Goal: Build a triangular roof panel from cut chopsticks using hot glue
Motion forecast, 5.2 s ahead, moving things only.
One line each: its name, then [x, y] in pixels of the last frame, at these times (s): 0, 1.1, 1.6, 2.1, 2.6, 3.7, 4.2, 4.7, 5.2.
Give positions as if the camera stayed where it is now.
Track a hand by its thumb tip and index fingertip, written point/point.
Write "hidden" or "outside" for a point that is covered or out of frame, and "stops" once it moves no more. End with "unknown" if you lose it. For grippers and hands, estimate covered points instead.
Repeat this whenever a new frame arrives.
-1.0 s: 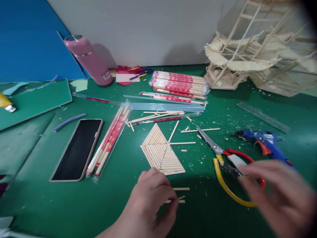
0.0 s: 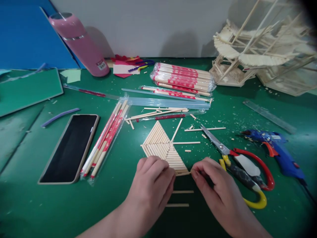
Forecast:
left hand: [170, 175]/[176, 177] [185, 199]/[188, 216] [191, 192]/[198, 210] [197, 187]/[199, 207] [188, 198]/[190, 215] [175, 185]/[183, 182] [171, 176]/[177, 179] [167, 171]/[171, 179] [170, 177]/[176, 178]
right hand: [194, 173]/[196, 182] [201, 197]/[198, 207] [213, 203]/[213, 214] [217, 186]/[208, 171] [203, 196]/[194, 199] [198, 182]/[193, 182] [193, 176]/[187, 174] [191, 175]/[184, 175] [196, 177]/[189, 168]

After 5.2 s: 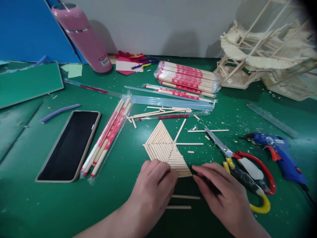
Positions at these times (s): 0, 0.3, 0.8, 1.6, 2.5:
left hand: [174, 178]/[179, 179] [173, 177]/[178, 179] [173, 179]/[178, 179] [161, 175]/[169, 173] [162, 214]/[161, 230]
right hand: [200, 179]/[192, 169] [194, 174]/[191, 173] [197, 174]/[193, 172] [216, 185]/[209, 172] [228, 181]/[225, 168]

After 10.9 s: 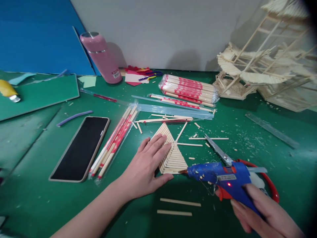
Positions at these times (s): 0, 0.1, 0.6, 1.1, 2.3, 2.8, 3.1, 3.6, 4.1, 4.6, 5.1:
red and yellow scissors: [234, 164] [234, 164] [234, 164] [234, 164] hidden hidden hidden [265, 165] stops
chopstick roof panel: [169, 151] [169, 151] [169, 151] [169, 151] [169, 151] [169, 151] [169, 151] [168, 151] [168, 158] [158, 158] [149, 154]
left hand: [171, 175]/[172, 145] [171, 176]/[172, 146] [148, 160]/[148, 154] [129, 166]/[133, 168] [132, 169]/[135, 172] [156, 155]/[158, 145] [147, 148]/[149, 137] [165, 157]/[164, 138] [179, 158]/[179, 147] [162, 159]/[171, 148] [157, 150]/[160, 145]

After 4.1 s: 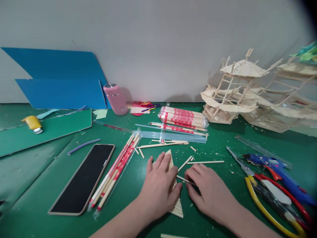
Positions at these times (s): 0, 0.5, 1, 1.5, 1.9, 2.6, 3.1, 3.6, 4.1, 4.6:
chopstick roof panel: [169, 184] [159, 184] [151, 179] [148, 180] [147, 185] [146, 183] [169, 189] [168, 189] [172, 184] [176, 181]
cut chopstick piece: [173, 236] [173, 236] [173, 236] [166, 237] [199, 177] [218, 177] [218, 177] hidden hidden hidden
cut chopstick piece: outside outside outside [162, 237] [180, 205] [202, 164] [202, 164] hidden hidden hidden
left hand: [179, 183]/[179, 171] [163, 184]/[171, 172] [158, 174]/[161, 169] [155, 173]/[162, 160] [152, 181]/[163, 166] [152, 181]/[166, 164] [164, 212]/[187, 197] [156, 223]/[169, 187] [163, 217]/[170, 174] [160, 198]/[165, 170]
right hand: [189, 183]/[188, 184] [214, 177]/[208, 174] [205, 188]/[196, 182] [173, 237]/[173, 237] [203, 177]/[200, 179] outside/[163, 227] [205, 191]/[194, 171] [212, 176]/[209, 174] [207, 178]/[203, 167] [203, 180]/[198, 170]

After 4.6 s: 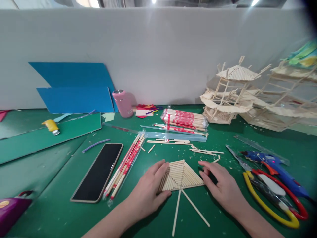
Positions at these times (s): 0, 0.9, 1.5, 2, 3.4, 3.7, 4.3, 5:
chopstick roof panel: [178, 176] [179, 173] [174, 188] [175, 188] [172, 190] stops
long bare chopstick: [169, 143] [169, 143] [169, 143] [169, 143] [169, 143] [177, 144] [171, 150] [166, 155]
short chopstick offcut: [151, 149] [151, 149] [151, 149] [151, 149] hidden hidden [153, 163] [151, 172]
left hand: [165, 190]/[169, 165] [164, 178]/[168, 161] [173, 230]/[171, 180] [183, 208]/[181, 184] [165, 145]/[165, 140] [164, 145]/[163, 143] [156, 148]/[157, 153] [165, 152]/[165, 147]
right hand: [203, 174]/[198, 165] [202, 177]/[197, 161] [189, 163]/[182, 156] [211, 159]/[207, 157] [207, 158]/[204, 151] [210, 156]/[206, 149] [209, 159]/[205, 151] [207, 159]/[204, 151]

